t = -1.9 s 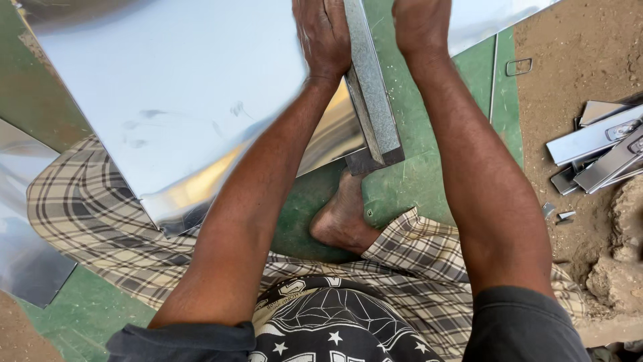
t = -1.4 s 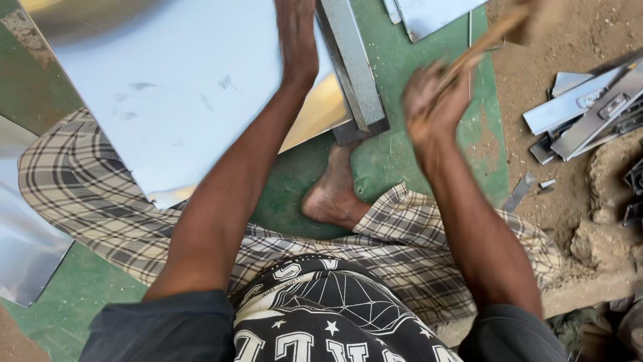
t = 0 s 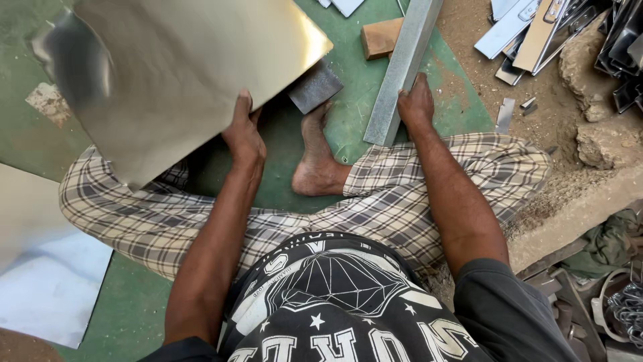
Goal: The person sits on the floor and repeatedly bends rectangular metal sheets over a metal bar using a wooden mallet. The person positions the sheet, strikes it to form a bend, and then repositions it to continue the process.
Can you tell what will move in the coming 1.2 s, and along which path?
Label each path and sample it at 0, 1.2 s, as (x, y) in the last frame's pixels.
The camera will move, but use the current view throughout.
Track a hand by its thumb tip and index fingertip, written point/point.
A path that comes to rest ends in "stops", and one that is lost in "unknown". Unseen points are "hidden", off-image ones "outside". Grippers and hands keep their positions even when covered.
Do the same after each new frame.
shiny rectangular metal sheet: (181, 70) (196, 70)
left hand: (244, 93)/(233, 86) (247, 131)/(249, 135)

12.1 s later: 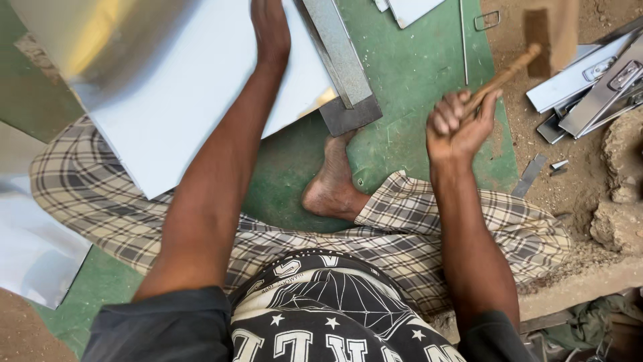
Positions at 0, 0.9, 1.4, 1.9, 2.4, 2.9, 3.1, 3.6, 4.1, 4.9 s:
wooden mallet: (527, 58) (318, 48) (442, 79) (439, 68) stops
grey metal angle bar: hidden (289, 67) (290, 49) (451, 49) (502, 36) (501, 45) stops
shiny rectangular metal sheet: hidden (159, 101) (167, 113) (167, 113) (159, 49) outside outside (53, 233) stops
shiny rectangular metal sheet: (414, 10) (414, 10) (414, 10) (414, 10) (414, 10) (414, 10) (414, 10) (414, 10) (414, 10) outside
right hand: (495, 92)/(461, 103) (372, 105)/(366, 129) (428, 130)/(451, 125) (449, 113)/(465, 84) (445, 99)/(468, 82) (359, 141)/(365, 133) (344, 148)/(360, 138) (345, 144)/(362, 132) (391, 87)/(395, 89) outside

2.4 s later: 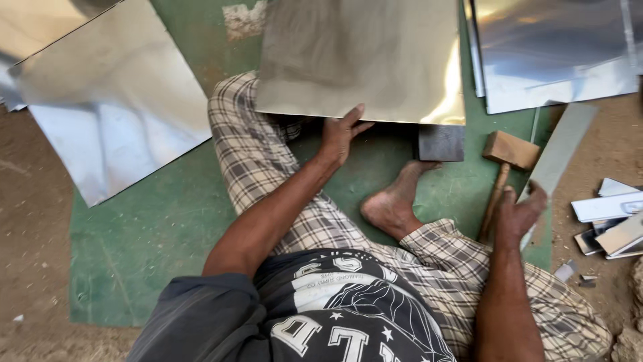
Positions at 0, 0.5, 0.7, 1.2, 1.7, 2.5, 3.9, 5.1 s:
grey metal angle bar: (555, 166) (552, 172) (552, 172) (552, 172) (552, 172) (552, 172) (550, 177) (434, 102)
shiny rectangular metal sheet: (362, 50) (199, 43) (85, 70) (221, 130) stops
shiny rectangular metal sheet: (558, 50) (558, 50) (558, 50) (558, 50) (558, 50) (586, 32) (345, 61) (378, 54)
left hand: (360, 108)/(357, 101) (230, 92)/(234, 93) (157, 86)/(157, 79) (213, 45)/(207, 35) (305, 109)/(298, 77) (347, 98)/(336, 67) (255, 72)/(249, 66) (443, 65)/(434, 39)
right hand: (507, 186)/(530, 179) (423, 191)/(425, 190) (409, 191)/(419, 192) (410, 188)/(423, 188) (469, 157)/(468, 162) (530, 109)/(523, 108) (516, 189)/(539, 188) (449, 155)/(450, 150)

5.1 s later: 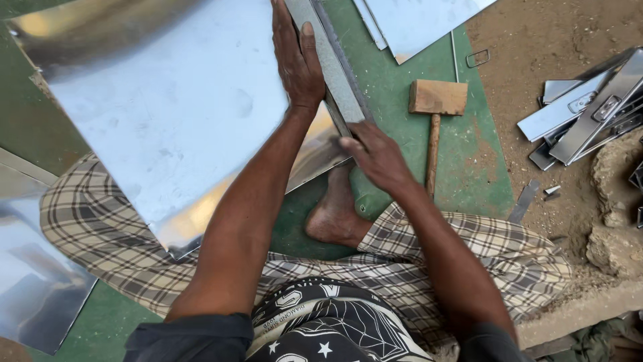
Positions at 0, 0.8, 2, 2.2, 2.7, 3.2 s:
wooden mallet: (437, 111) (536, 92) (416, 64) (441, 60) (389, 49) (371, 33)
grey metal angle bar: (330, 62) (339, 91) (343, 99) stops
shiny rectangular metal sheet: (176, 111) (197, 107) (195, 105) (192, 106) (186, 109) (179, 113)
left hand: (306, 32)/(279, 2) (301, 35)/(287, 12) (302, 37)/(294, 19) (305, 35)/(297, 18) (306, 34)/(298, 15) (306, 33)/(298, 13)
right hand: (357, 138)/(358, 128) (469, 179)/(449, 185) (412, 137)/(404, 153) (411, 117)/(401, 134) (381, 81)/(378, 101) (366, 38)/(363, 64)

